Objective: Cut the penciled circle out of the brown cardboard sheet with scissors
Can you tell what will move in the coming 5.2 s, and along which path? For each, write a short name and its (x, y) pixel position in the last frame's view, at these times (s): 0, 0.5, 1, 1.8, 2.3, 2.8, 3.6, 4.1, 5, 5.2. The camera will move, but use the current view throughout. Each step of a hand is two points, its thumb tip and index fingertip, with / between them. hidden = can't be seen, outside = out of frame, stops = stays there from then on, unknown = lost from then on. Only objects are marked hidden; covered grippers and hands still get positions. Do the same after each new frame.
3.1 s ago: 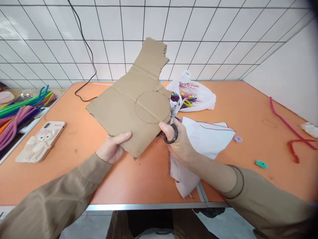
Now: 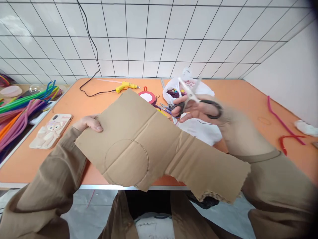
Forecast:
brown cardboard sheet with penciled circle: (144, 142) (154, 111) (149, 118) (156, 113) (151, 121) (140, 127) (137, 125) (137, 125) (136, 129) (136, 129)
black-handled scissors: hidden (186, 99) (182, 99) (147, 127) (166, 109) (158, 127) (155, 127) (155, 129) stops
left hand: (101, 125)/(110, 117) (90, 97)/(122, 108) (130, 115)/(130, 110) (143, 117)/(141, 115) (136, 116)/(132, 108) (123, 114)/(124, 108) (121, 108)/(121, 101) (120, 111)/(121, 106) stops

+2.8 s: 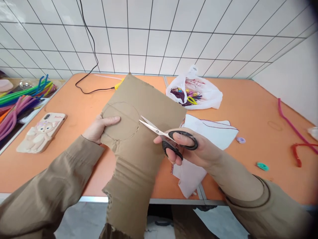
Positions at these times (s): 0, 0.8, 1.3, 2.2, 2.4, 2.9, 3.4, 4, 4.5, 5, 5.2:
brown cardboard sheet with penciled circle: (140, 131) (137, 129) (137, 130) (136, 135) (135, 136) (137, 138) (140, 137) (140, 143) (135, 119) (142, 113) (144, 115)
black-handled scissors: (162, 135) (158, 135) (158, 138) (157, 141) (159, 142) (164, 141) (167, 143) (173, 158) (189, 118) (182, 108) (176, 117)
left hand: (122, 117)/(122, 109) (119, 110)/(120, 102) (118, 114)/(119, 107) (118, 117)/(120, 108) (118, 118)/(121, 106) (121, 119)/(122, 108) (124, 118)/(123, 110) (113, 123)/(121, 110) (108, 106)/(113, 98) (119, 113)/(121, 102) (119, 113)/(122, 104)
right hand: (170, 135)/(156, 143) (169, 132)/(153, 143) (164, 135)/(151, 145) (170, 136)/(157, 154) (172, 138)/(158, 156) (181, 134)/(166, 156) (184, 138)/(173, 159) (191, 152)/(169, 176) (227, 137)/(185, 135) (178, 118)/(174, 111) (182, 124)/(168, 121)

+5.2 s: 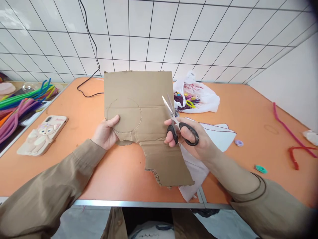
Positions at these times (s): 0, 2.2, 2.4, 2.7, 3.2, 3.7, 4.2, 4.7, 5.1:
brown cardboard sheet with penciled circle: (144, 118) (156, 119) (142, 93) (139, 95) (133, 98) (148, 112) (154, 113) (144, 104) (131, 98)
black-handled scissors: (175, 120) hidden (179, 124) (164, 132) (163, 133) (157, 142) (177, 121) (175, 124) (159, 140)
left hand: (120, 116)/(122, 107) (126, 123)/(130, 112) (118, 112)/(124, 104) (125, 115)/(141, 115) (123, 117)/(135, 114) (139, 125)/(148, 123) (148, 135)/(141, 117) (134, 122)/(135, 114) (125, 116)/(133, 110)

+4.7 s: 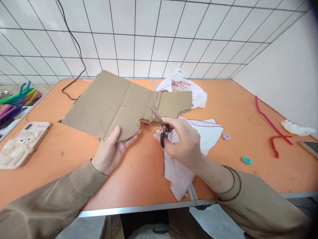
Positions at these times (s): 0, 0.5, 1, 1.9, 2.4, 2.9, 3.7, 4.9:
brown cardboard sheet with penciled circle: (132, 105) (116, 100) (120, 100) (128, 101) (129, 101) (130, 101) (117, 89) (141, 110)
black-handled scissors: (162, 124) (148, 142) (150, 136) (146, 129) (146, 129) (146, 129) (137, 156) (137, 164)
left hand: (121, 124)/(124, 115) (110, 119)/(120, 112) unknown
right hand: (158, 132)/(158, 125) (147, 154)/(149, 150) (146, 144)/(148, 142) (146, 138)/(150, 143) unknown

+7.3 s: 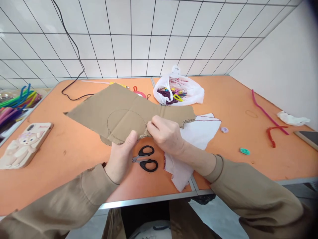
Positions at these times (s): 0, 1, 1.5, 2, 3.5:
right hand: (153, 122)/(154, 133) (153, 125)/(151, 133) (148, 127)/(151, 134) (147, 127)/(155, 131) (155, 124)/(151, 131)

